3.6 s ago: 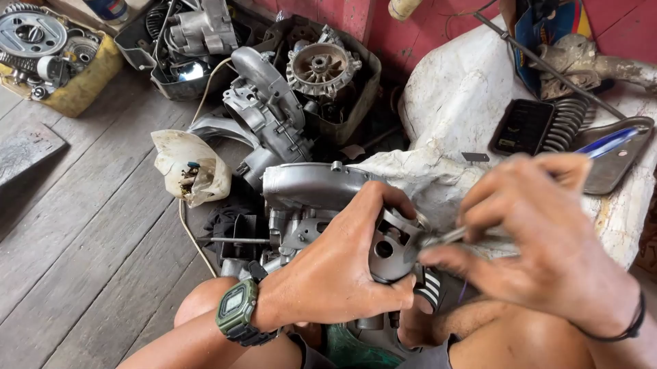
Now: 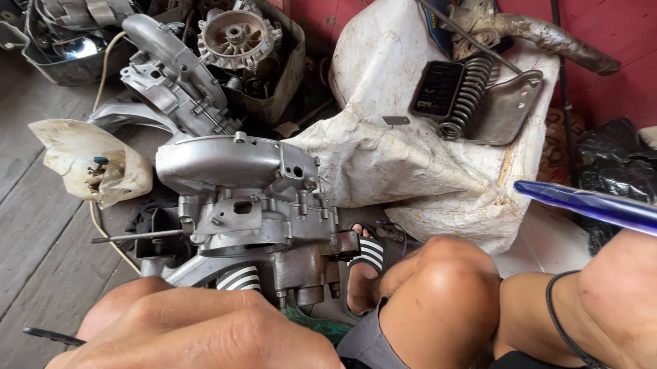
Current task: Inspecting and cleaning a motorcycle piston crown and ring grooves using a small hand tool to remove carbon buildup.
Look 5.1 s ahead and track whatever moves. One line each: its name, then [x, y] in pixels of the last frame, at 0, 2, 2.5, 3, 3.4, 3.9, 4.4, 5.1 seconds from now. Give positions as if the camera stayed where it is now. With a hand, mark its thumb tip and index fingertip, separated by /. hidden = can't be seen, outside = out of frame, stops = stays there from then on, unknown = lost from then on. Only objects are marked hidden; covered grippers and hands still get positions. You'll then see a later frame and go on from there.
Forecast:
silver metal piston: hidden hidden hidden [229, 253] [275, 223] [283, 223] [279, 216] [253, 200]
blue-handled toothbrush: hidden hidden hidden [510, 168] [351, 180] [362, 158] [353, 168] [352, 195]

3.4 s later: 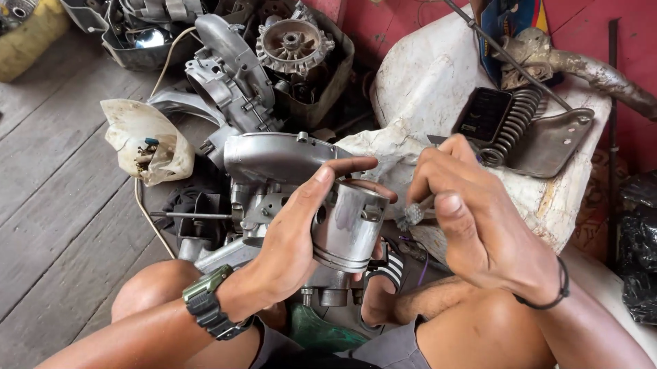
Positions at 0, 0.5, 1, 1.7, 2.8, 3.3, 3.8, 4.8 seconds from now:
silver metal piston: [349, 228] [354, 229] [352, 222] [336, 204] [343, 226] [324, 212] [313, 195] [336, 239]
blue-handled toothbrush: [441, 200] [442, 180] [431, 188] [420, 212] [421, 222] [411, 274] [403, 321] [422, 223]
left hand: [328, 171]/[376, 165] [347, 177]/[377, 190] [350, 172]/[376, 188] [317, 154]/[352, 164] [328, 175]/[353, 195] [296, 163]/[328, 180] [273, 145]/[312, 158] [321, 181]/[353, 199]
right hand: [447, 204]/[417, 214] [372, 220]/[404, 203] [362, 231]/[395, 217] [383, 222]/[388, 217] [370, 246]/[382, 228] [551, 185]/[486, 217] [419, 312]/[427, 306] [380, 239]/[386, 227]

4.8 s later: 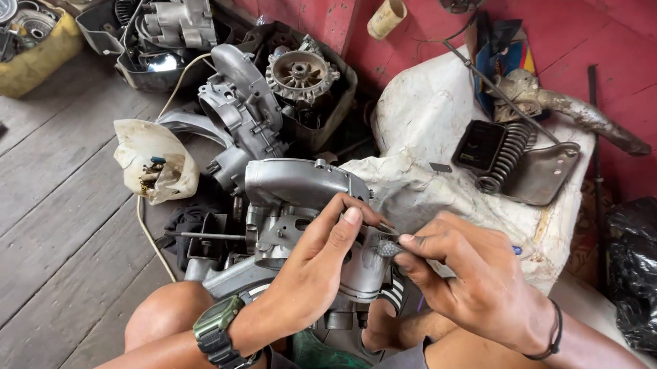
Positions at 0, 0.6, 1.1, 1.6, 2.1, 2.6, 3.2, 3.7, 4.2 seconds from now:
silver metal piston: [364, 263] [353, 240] [362, 235] [367, 238] [360, 228] [360, 224] [365, 230] [369, 236] [371, 245]
blue-handled toothbrush: [441, 249] [422, 266] [429, 262] [433, 260] [460, 231] [447, 234] [420, 239] [425, 242] [470, 192]
left hand: [352, 210]/[377, 226] [341, 198]/[360, 216] [356, 197]/[372, 212] [363, 205]/[373, 219] [392, 287]/[367, 165] [377, 251]/[375, 185] [380, 239]/[374, 190] [382, 240]/[379, 195] [392, 259]/[391, 205]
right hand: [401, 263]/[408, 253] [383, 279]/[387, 261] [389, 274]/[391, 259] [390, 272]/[393, 259] [441, 248]/[457, 232] [443, 251]/[433, 219] [414, 250]/[411, 215] [418, 255]/[410, 225] [462, 200]/[450, 189]

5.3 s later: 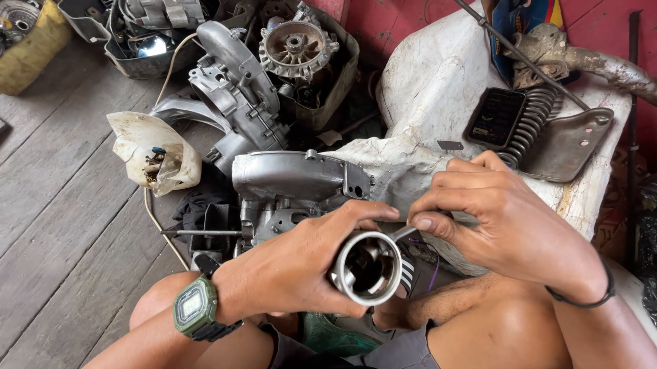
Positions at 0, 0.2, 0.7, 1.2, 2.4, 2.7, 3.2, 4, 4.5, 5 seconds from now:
silver metal piston: [365, 269] [368, 276] [375, 294] [358, 281] [364, 263] [342, 199] [335, 181] [334, 210] [334, 207] [341, 214]
blue-handled toothbrush: [431, 217] [435, 219] [438, 223] [457, 209] [466, 197] [468, 207] [431, 225] [433, 216] [433, 211] [423, 219]
left hand: [370, 316]/[394, 216] [368, 318]/[393, 224] [377, 340]/[405, 228] [367, 311]/[386, 216] [367, 293]/[380, 205] [366, 239]/[335, 151] [363, 217]/[338, 138] [313, 160]/[369, 176] [311, 158]/[363, 163] [338, 176]/[365, 179]
right hand: [414, 227]/[412, 222] [404, 238]/[403, 229] [419, 245]/[410, 232] [437, 221]/[431, 213] [442, 205]/[440, 199] [454, 209]/[437, 199] [418, 238]/[401, 204] [412, 225]/[398, 205] [410, 227]/[399, 212] [398, 227]/[396, 214]

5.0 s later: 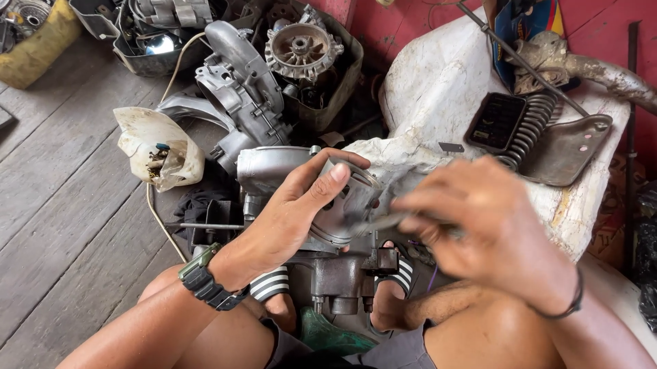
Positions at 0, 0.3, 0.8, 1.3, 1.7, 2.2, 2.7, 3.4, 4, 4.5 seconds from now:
silver metal piston: [346, 205] [348, 209] [349, 191] [345, 175] [346, 177] [347, 184] [355, 201] [357, 210] [366, 216] [364, 211]
blue-handled toothbrush: [426, 212] [433, 204] [425, 203] [430, 191] [434, 189] [437, 190] [446, 191] [446, 194] [448, 206] [464, 194]
left hand: [345, 167]/[370, 172] [354, 176]/[375, 179] [339, 158]/[369, 151] [323, 146]/[365, 131] [318, 148]/[366, 131] [316, 147]/[373, 143] [334, 161]/[384, 158] [341, 165]/[389, 172] [356, 177]/[393, 176] [368, 185]/[388, 171]
right hand: [401, 220]/[399, 206] [389, 234]/[403, 207] [378, 241]/[401, 211] [388, 220]/[403, 203] [392, 218]/[406, 204] [395, 219]/[408, 205] [407, 214]/[421, 198] [407, 219]/[424, 197] [387, 246]/[416, 210] [393, 236]/[424, 205]

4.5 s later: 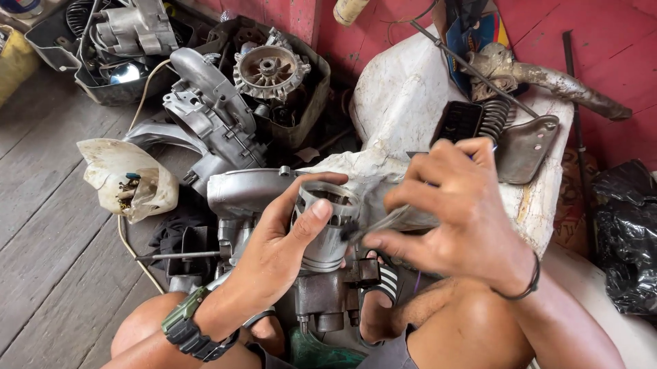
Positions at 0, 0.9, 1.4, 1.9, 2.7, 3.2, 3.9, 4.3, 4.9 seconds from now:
silver metal piston: [327, 228] [336, 239] [335, 234] [333, 232] [340, 228] [340, 237] [341, 238] [345, 241] [356, 244]
blue-handled toothbrush: [419, 202] [425, 212] [434, 202] [416, 213] [421, 221] [430, 219] [435, 209] [428, 225] [440, 235]
left hand: [327, 203]/[349, 186] [340, 206]/[365, 198] [314, 188]/[360, 193] [312, 195]/[350, 186] [330, 208]/[344, 184] [343, 216]/[350, 194] [342, 219]/[349, 194] [347, 221]/[353, 197] [359, 224]/[366, 200]
right hand: [358, 249]/[385, 216] [359, 262]/[402, 223] [357, 262]/[399, 223] [350, 264]/[396, 225] [345, 266]/[397, 232] [358, 263]/[397, 229] [359, 255]/[396, 233] [352, 266]/[396, 241] [362, 277]/[410, 247]

